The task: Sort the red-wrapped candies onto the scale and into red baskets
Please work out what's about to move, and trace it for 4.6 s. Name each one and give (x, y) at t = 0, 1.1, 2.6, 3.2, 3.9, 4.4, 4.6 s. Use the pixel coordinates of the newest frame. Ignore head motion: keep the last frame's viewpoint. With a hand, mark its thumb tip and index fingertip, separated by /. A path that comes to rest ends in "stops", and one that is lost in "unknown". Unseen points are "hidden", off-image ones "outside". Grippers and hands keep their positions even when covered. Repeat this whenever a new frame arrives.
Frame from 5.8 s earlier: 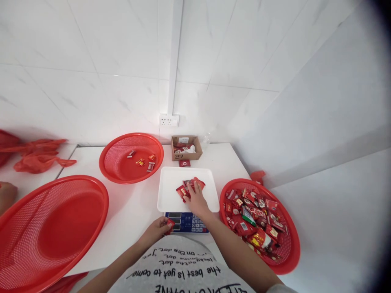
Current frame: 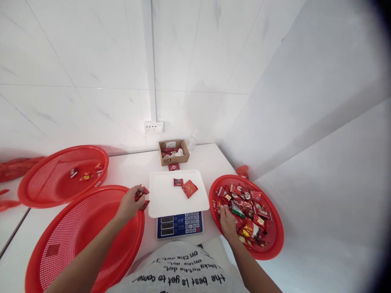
large red packet with yellow characters: (248, 230) (248, 230) (248, 230) (248, 230) (239, 219) (233, 211) (230, 208)
square red snack packet: (189, 189) (193, 189) (123, 218) stops
dark red candy with silver edges: (178, 182) (182, 183) (103, 229) stops
small red candy with white print: hidden hidden (187, 198) (179, 184) stops
left hand: (143, 195)/(145, 192) (194, 197)/(195, 186) (148, 221)/(148, 209) (147, 216)/(146, 204) (176, 207)/(174, 195) (190, 212)/(189, 203) (203, 211)/(200, 202)
right hand: (221, 205)/(216, 207) (222, 205)/(216, 207) (185, 204)/(187, 191) (197, 196)/(197, 183) (220, 211)/(212, 204) (230, 196)/(231, 191) (231, 193)/(232, 189)

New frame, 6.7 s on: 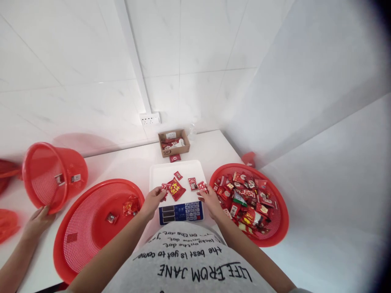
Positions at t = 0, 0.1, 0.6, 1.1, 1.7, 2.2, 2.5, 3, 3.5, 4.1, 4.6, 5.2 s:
red and white patterned candy: (192, 184) (192, 184) (192, 184) (190, 181) (186, 179) (186, 179) (186, 179) (186, 179) (186, 179) hidden hidden hidden
red and white patterned candy: (165, 188) (167, 183) (170, 181) (173, 178) (168, 178) (167, 176) (167, 177) (168, 176) (168, 176) (167, 177) (169, 173) (171, 172)
red and white patterned candy: (202, 187) (206, 191) (212, 197) (212, 197) (212, 196) (212, 196) (211, 195) (194, 204) (190, 190) (186, 187) (185, 184) (187, 183)
left hand: (169, 189)/(168, 190) (169, 183)/(167, 183) (180, 182)/(175, 171) (195, 198)/(196, 186) (186, 193)/(186, 180) (184, 190)/(180, 175) (184, 190)/(180, 175) (190, 196)/(191, 195) (182, 185)/(184, 177) (186, 193)/(183, 180) (186, 189)/(185, 175) (187, 206)/(188, 193)
right hand: (200, 190)/(200, 185) (203, 193)/(204, 188) (209, 198)/(208, 193) (209, 199)/(209, 193) (210, 198)/(209, 194) (209, 198)/(209, 194) (209, 198)/(210, 193) (196, 207)/(195, 196) (207, 201)/(206, 195) stops

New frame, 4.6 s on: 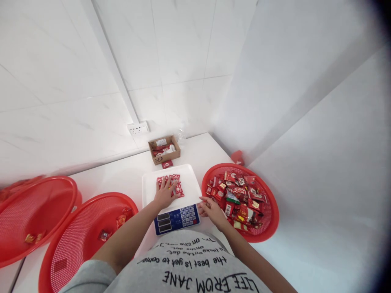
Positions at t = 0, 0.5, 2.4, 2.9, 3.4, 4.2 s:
bunch of small red candies: hidden hidden hidden (217, 199) (201, 205) (188, 218)
left hand: (179, 194)/(177, 181) (181, 211)/(181, 198) unknown
right hand: (200, 203)/(199, 199) (201, 203)/(199, 199) (209, 198)/(208, 188) (214, 200)/(213, 200) (199, 200)/(198, 197) (183, 212)/(188, 227)

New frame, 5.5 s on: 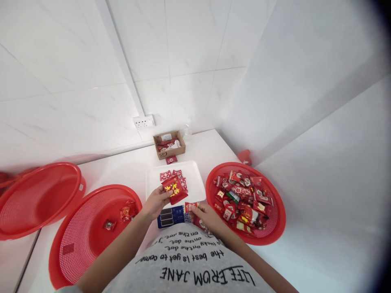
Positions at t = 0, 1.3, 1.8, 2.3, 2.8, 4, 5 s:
large red packet with yellow characters: (174, 190) (186, 203) (187, 204) (187, 206) (191, 206) (193, 227) (190, 212)
bunch of small red candies: (195, 215) (208, 220) (199, 229) (201, 231) (207, 230) hidden hidden
left hand: (175, 190)/(173, 185) (176, 196)/(186, 195) (187, 213)/(190, 220) (188, 220)/(198, 206) (178, 206)/(193, 203) (194, 228)/(194, 231) (186, 211)/(193, 211)
right hand: (190, 205)/(191, 216) (198, 198)/(188, 203) (188, 214)/(181, 213) (190, 216)/(178, 208) (192, 214)/(186, 216) (194, 222)/(192, 225) (192, 214)/(188, 218)

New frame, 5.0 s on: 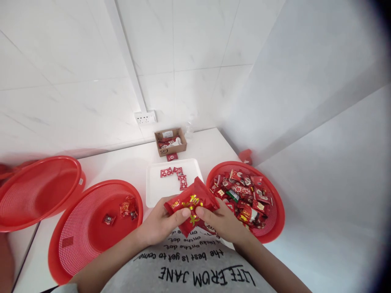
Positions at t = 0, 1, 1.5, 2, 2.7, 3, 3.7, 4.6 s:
large red packet with yellow characters: (192, 208) (196, 224) (195, 221) (196, 228) (192, 213) (192, 208) (189, 216) (186, 216)
left hand: (189, 207)/(195, 207) (188, 224)/(206, 222) (195, 212)/(206, 215) (194, 221)/(209, 223) (193, 210)/(199, 202) (193, 207)/(196, 204) (192, 209)/(199, 203) (191, 205)/(198, 202)
right hand: (195, 210)/(190, 214) (199, 226)/(202, 231) (200, 222)/(187, 223) (202, 229)/(184, 221) (197, 210)/(182, 204) (193, 205)/(185, 203) (193, 213)/(180, 212) (188, 213)/(182, 217)

